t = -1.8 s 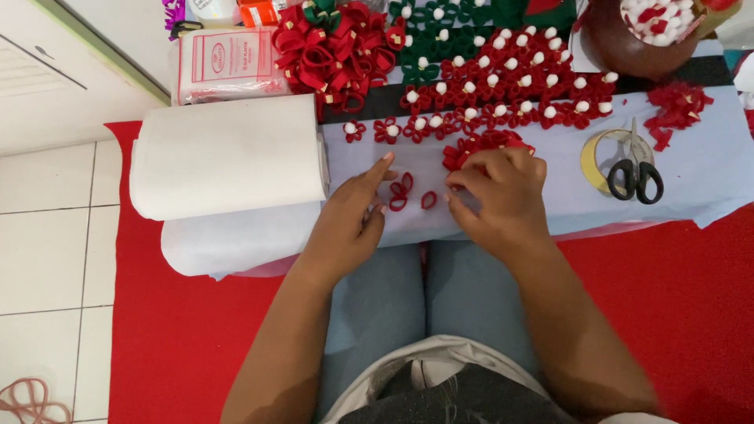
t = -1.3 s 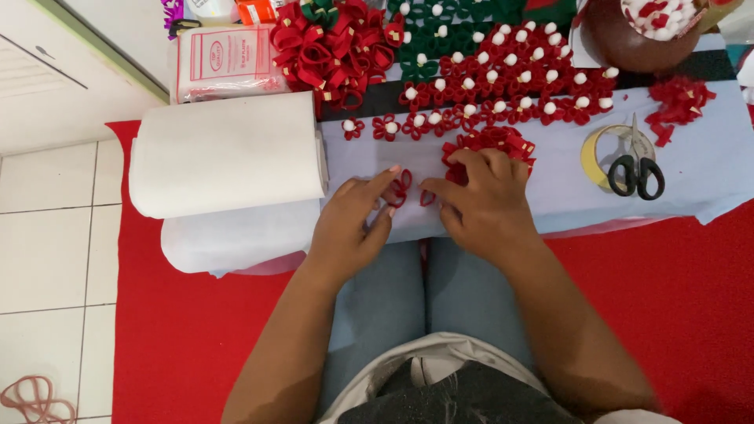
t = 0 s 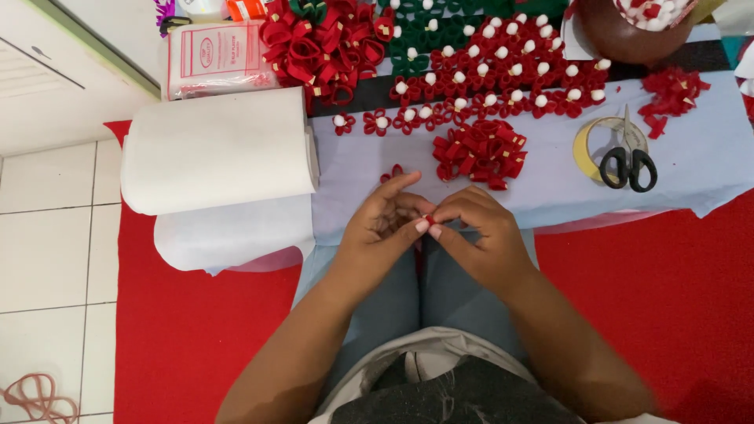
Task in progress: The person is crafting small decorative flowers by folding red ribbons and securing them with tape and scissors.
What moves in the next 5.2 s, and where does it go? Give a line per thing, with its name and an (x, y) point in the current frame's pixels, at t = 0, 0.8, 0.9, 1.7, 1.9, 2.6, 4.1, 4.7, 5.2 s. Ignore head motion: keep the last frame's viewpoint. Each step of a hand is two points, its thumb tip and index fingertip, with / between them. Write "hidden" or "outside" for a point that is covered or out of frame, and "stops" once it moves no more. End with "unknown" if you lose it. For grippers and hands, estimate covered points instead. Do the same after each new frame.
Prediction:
small red ribbon loop: (429, 220) (431, 215) (433, 216) (441, 200) (466, 122) (460, 43) (443, 63) (441, 63) (435, 64)
left hand: (428, 224)/(418, 173) (423, 216)/(419, 177) (424, 217)/(419, 179) (433, 191)/(433, 156) (446, 117)/(465, 52) (425, 49)/outside (432, 55)/(427, 3) (423, 57)/(418, 1) (421, 51)/(418, 1)
right hand: (429, 220)/(429, 222) (439, 214)/(434, 212) (443, 212)/(438, 211) (452, 192)/(447, 182) (480, 113)/(473, 109) (480, 39)/(477, 39) (455, 69)/(454, 60) (440, 78)/(450, 65) (436, 75)/(438, 69)

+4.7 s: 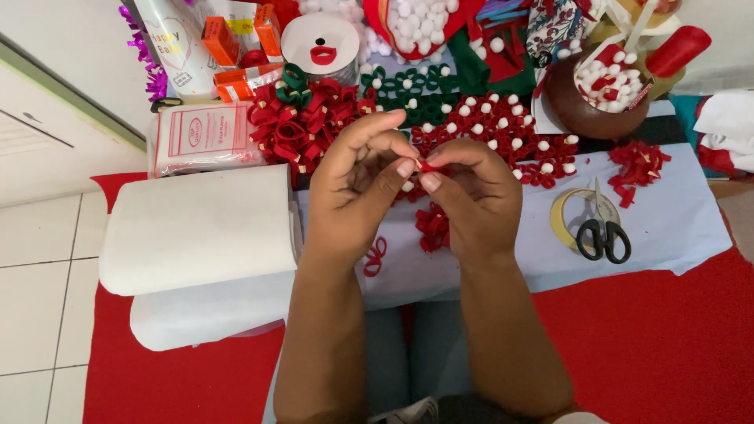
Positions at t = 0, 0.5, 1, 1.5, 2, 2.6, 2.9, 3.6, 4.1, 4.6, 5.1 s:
small red ribbon loop: (425, 167) (420, 166) (432, 152) (437, 152) (436, 147) (437, 142) stops
left hand: (408, 162)/(402, 116) (406, 157)/(402, 114) (417, 158)/(421, 146) (429, 152)/(429, 137) (428, 150)/(433, 137) (422, 147)/(425, 132) (424, 147)/(425, 132) (423, 146)/(422, 130) (416, 148)/(418, 128) (417, 146)/(424, 129) (421, 145)/(426, 135)
right hand: (425, 174)/(434, 163) (421, 170)/(422, 165) (439, 154)/(443, 147) (444, 152)/(446, 148) (441, 150)/(442, 146) (443, 147)/(441, 138) (440, 148)/(439, 138) (441, 145)/(435, 136) (443, 148)/(443, 142) (442, 142)/(437, 141) (443, 144)/(441, 129)

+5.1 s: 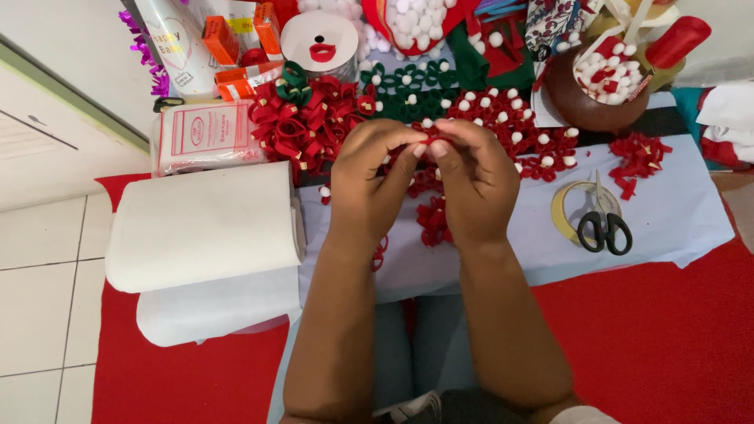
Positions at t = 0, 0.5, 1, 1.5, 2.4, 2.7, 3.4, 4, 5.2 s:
small red ribbon loop: (430, 139) (429, 139) (428, 142) (437, 158) (412, 242) (414, 246) (409, 245) (408, 243) (403, 260)
left hand: (419, 141)/(424, 131) (407, 135)/(414, 137) (409, 137)/(414, 129) (423, 152)/(426, 159) (395, 242)/(401, 246) (398, 241)/(403, 244) (394, 238)/(398, 237) (391, 239)/(395, 235) (370, 240)/(383, 228)
right hand: (441, 140)/(439, 126) (426, 145)/(442, 115) (423, 141)/(426, 129) (433, 162)/(437, 139) (424, 248)/(422, 236) (430, 243)/(422, 237) (418, 252)/(416, 230) (423, 254)/(426, 236) (415, 254)/(412, 250)

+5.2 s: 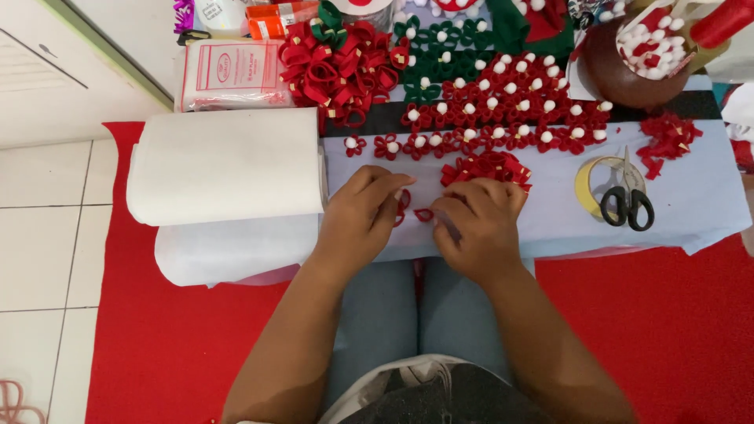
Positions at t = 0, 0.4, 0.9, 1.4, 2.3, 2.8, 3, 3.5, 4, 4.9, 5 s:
small red ribbon loop: (424, 214) (416, 211) stops
left hand: (396, 189)/(411, 178) (388, 186)/(406, 176) (383, 186)/(399, 166) (382, 198)/(405, 166) (382, 200)/(405, 168) (386, 199)/(408, 172) (385, 200)/(407, 172) (385, 200)/(408, 173) (385, 199)/(407, 173) (385, 196)/(412, 179) (383, 195)/(412, 182)
right hand: (437, 210)/(434, 205) (424, 206)/(428, 210) (431, 200)/(422, 203) (432, 199)/(421, 204) (433, 201)/(422, 207) (434, 202)/(423, 206) (432, 202)/(422, 208) (430, 201)/(418, 205) (422, 201)/(421, 208) (420, 204)/(421, 203) (423, 205)/(422, 202)

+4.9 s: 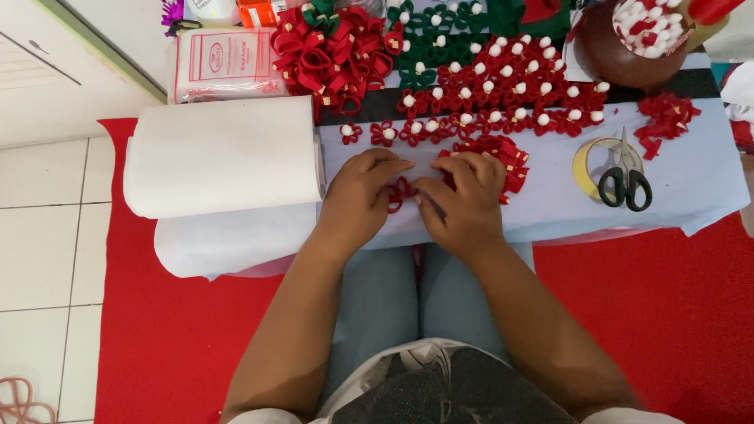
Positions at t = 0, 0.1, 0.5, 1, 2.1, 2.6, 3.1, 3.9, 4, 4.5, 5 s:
small red ribbon loop: hidden hidden hidden (511, 158) (438, 196) (427, 206) (432, 216) (442, 215) (440, 214) stops
left hand: (382, 179)/(409, 162) (380, 179)/(410, 164) (381, 180)/(410, 164) (379, 178)/(408, 161) (434, 190)/(436, 174) (422, 203)/(415, 140) (426, 213)/(424, 146) (431, 217)/(432, 156) (431, 216)/(432, 156) (422, 213)/(422, 155) (421, 213)/(423, 157)
right hand: (418, 187)/(418, 185) (421, 187)/(419, 184) (443, 182)/(442, 177) (513, 159)/(518, 150) (431, 201)/(447, 192) (417, 226)/(420, 190) (422, 225)/(427, 201) (432, 222)/(438, 203) (432, 224)/(440, 203) (438, 215)/(445, 202) (438, 213)/(444, 206)

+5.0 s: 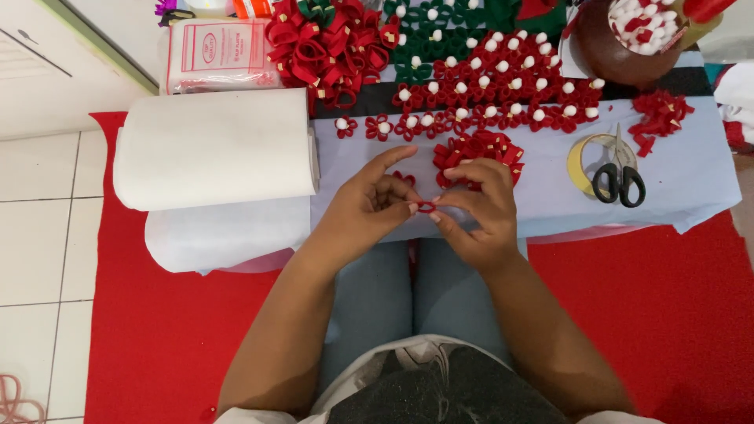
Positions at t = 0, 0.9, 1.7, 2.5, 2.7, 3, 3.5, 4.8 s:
small red ribbon loop: (426, 207) (414, 201) (416, 200) (411, 197) (410, 198) (411, 197) (412, 196) hidden
left hand: (412, 207)/(415, 151) (375, 164)/(389, 144) (374, 162)/(387, 143) (373, 163)/(387, 144) (374, 163)/(388, 145) (373, 163)/(387, 145) (375, 164)/(387, 145) (449, 192)/(455, 172)
right hand: (430, 208)/(436, 201) (417, 200)/(428, 196) (413, 200)/(425, 193) (410, 196)/(420, 191) (410, 197)/(420, 191) (412, 200)/(423, 192) (484, 165)/(496, 157) (469, 199)/(474, 191)

